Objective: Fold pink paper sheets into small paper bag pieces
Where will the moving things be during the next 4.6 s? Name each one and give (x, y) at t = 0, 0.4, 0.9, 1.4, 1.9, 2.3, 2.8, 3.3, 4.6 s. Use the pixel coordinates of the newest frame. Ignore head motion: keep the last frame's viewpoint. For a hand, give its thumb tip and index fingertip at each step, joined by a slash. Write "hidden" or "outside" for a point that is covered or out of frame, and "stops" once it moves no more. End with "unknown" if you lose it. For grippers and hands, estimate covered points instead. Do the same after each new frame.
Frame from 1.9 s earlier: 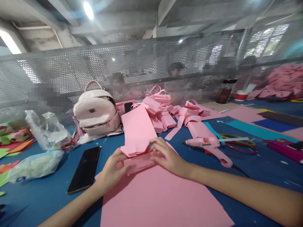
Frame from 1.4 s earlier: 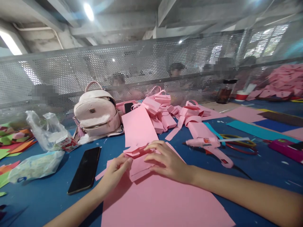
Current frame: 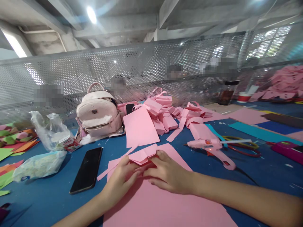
left hand: (140, 169)/(146, 170) (138, 166)/(142, 172) (138, 166)/(138, 177) (140, 169)/(145, 173) (140, 170)/(147, 174) (139, 168)/(143, 173) (143, 172)/(144, 175) (137, 166)/(138, 171) (129, 163)/(139, 157)
right hand: (149, 180)/(142, 175) (151, 165)/(153, 167) (153, 157)/(154, 159) (151, 168)/(151, 169) (147, 176)/(148, 176) (149, 166)/(151, 166) (148, 176)/(146, 176) (153, 160)/(153, 162) (152, 153)/(146, 145)

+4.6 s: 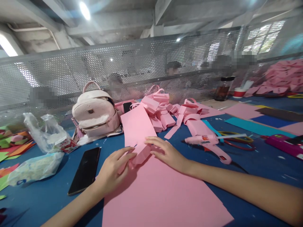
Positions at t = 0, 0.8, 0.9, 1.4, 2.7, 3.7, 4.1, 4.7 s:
folded pink paper bag: (140, 154) (140, 155) (141, 157) (143, 160) (145, 158) (140, 153) stops
left hand: (127, 162)/(137, 155) (129, 159)/(137, 150) (131, 160)/(138, 151) (130, 162)/(139, 151) (133, 165)/(142, 159) (134, 163)/(139, 153) (137, 163)/(138, 150) (132, 157)/(137, 149)
right hand: (150, 151)/(144, 143) (148, 155)/(141, 146) (148, 158)/(141, 148) (148, 157)/(141, 150) (153, 160)/(140, 147) (147, 164)/(143, 162) (147, 156)/(146, 157) (148, 156)/(147, 154)

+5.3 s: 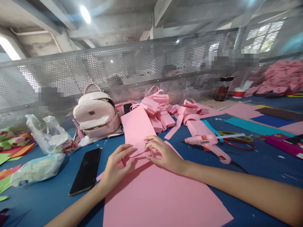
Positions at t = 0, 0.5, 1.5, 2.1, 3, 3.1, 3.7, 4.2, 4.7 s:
folded pink paper bag: (139, 154) (144, 177) (143, 171) (149, 174) (152, 177) (152, 178) (154, 180) (146, 159) (144, 165)
left hand: (133, 157)/(137, 150) (137, 172)/(143, 154) (134, 165)/(137, 145) (145, 198)/(133, 146) (158, 206)/(138, 150) (160, 205)/(141, 151) (163, 206)/(147, 154) (148, 177)/(136, 144) (153, 192)/(140, 150)
right hand: (147, 157)/(146, 153) (146, 157)/(143, 157) (148, 150)/(152, 153) (148, 153)/(153, 157) (146, 154)/(149, 161) (147, 154)/(148, 159) (146, 160)/(143, 142) (149, 154)/(144, 137) (146, 164)/(146, 142)

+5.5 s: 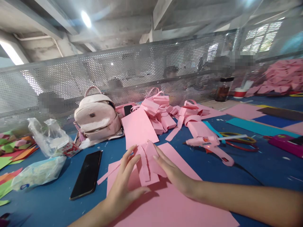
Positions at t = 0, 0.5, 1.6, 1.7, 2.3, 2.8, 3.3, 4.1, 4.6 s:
folded pink paper bag: (148, 164) (149, 166) (146, 175) (147, 179) (147, 182) (149, 180) (151, 169) stops
left hand: (150, 187)/(142, 155) (151, 189)/(145, 157) (154, 199)/(137, 153) (153, 203)/(137, 154) (147, 207)/(139, 156) (153, 208)/(143, 154) (139, 176)/(138, 153) (141, 176)/(139, 154) (142, 181)/(145, 158)
right hand: (153, 153)/(150, 140) (151, 157)/(148, 144) (149, 159)/(138, 149) (149, 158)/(137, 151) (149, 163)/(137, 153) (148, 176)/(137, 152) (148, 168)/(139, 156) (150, 176)/(138, 159) (151, 171)/(141, 163)

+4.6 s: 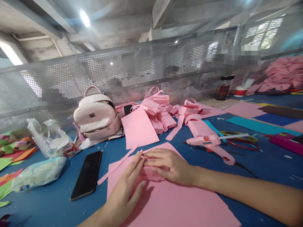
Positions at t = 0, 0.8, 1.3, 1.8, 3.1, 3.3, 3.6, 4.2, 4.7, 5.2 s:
folded pink paper bag: (151, 171) (156, 169) (157, 172) (154, 167) (151, 165) (151, 165) (151, 165) (151, 165) (158, 186) (161, 188)
narrow pink paper strip: (118, 165) (118, 165) (118, 165) (118, 165) (127, 152) (141, 148) (147, 145) (150, 152) (152, 167) (154, 169)
right hand: (152, 171)/(141, 164) (154, 166)/(147, 156) (160, 163)/(150, 148) (155, 157)/(149, 141) (157, 154)/(147, 151) (151, 153)/(142, 139) (165, 145)/(159, 147) (168, 153)/(166, 154) (170, 164)/(167, 165) (171, 161)/(164, 162)

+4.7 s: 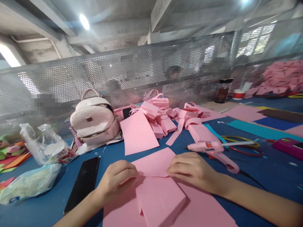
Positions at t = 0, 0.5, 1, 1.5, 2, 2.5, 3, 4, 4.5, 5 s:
folded pink paper bag: (159, 199) (162, 202) (157, 188) (148, 173) (151, 174) (149, 174) (146, 175) (154, 180) stops
narrow pink paper strip: (152, 177) (154, 179) (156, 173) (144, 154) (147, 165) (148, 159) (145, 159) (150, 159) stops
left hand: (136, 177)/(143, 175) (145, 187)/(148, 171) (140, 185)/(153, 172) (128, 169)/(137, 158) (126, 175)/(140, 170) (130, 166)/(136, 168) (130, 162)/(132, 167) (136, 168)/(136, 171) (133, 163)/(129, 167) (137, 168)/(136, 167)
right hand: (171, 175)/(168, 175) (172, 172)/(165, 173) (171, 165)/(166, 167) (158, 152)/(155, 153) (161, 157)/(160, 158) (162, 158)/(160, 156) (162, 158)/(165, 167) (163, 164)/(167, 159) (161, 162)/(161, 158) (159, 163)/(161, 158)

